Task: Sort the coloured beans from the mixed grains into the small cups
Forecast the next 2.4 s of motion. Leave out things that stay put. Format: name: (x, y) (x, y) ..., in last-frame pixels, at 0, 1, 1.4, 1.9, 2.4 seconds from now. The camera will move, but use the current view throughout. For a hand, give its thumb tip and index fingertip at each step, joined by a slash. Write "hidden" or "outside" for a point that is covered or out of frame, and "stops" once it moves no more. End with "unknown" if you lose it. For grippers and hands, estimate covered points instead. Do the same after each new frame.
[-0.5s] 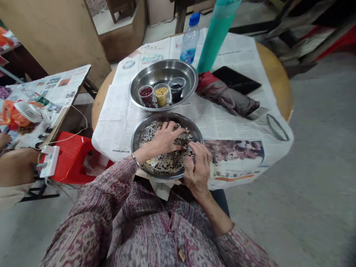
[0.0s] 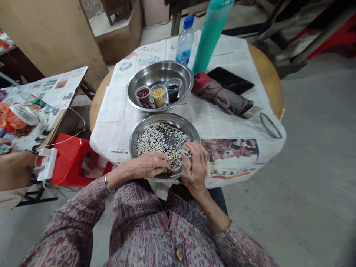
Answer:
left hand: (165, 170)/(170, 173) (154, 147)/(156, 142) (156, 149)/(162, 151) (144, 153)/(146, 156) (145, 153)/(145, 157)
right hand: (185, 157)/(185, 143) (185, 157)/(184, 144) (186, 158)/(184, 144) (184, 158)/(179, 150) (156, 170)/(155, 174)

